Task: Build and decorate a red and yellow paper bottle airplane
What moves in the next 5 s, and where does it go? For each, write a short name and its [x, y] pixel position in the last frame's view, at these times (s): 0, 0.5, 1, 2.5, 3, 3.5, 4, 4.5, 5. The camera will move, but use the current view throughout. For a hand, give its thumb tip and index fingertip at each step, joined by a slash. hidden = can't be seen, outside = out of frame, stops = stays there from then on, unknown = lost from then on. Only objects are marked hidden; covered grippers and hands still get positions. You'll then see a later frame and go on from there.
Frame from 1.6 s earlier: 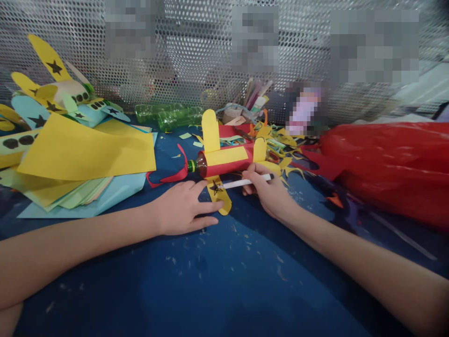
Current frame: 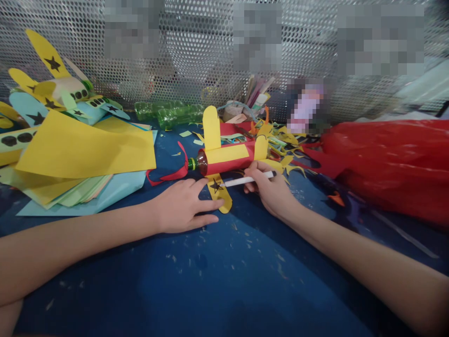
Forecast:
right hand: [242, 168]/[253, 181] [242, 169]/[252, 182] [242, 168]/[253, 180] [253, 160]/[248, 175] [237, 170]/[249, 181] stops

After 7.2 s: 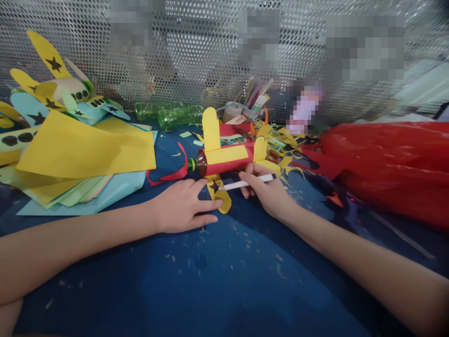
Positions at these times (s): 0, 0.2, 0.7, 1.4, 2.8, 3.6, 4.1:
right hand: [237, 172]/[250, 183] [248, 166]/[246, 177] [237, 169]/[248, 179] stops

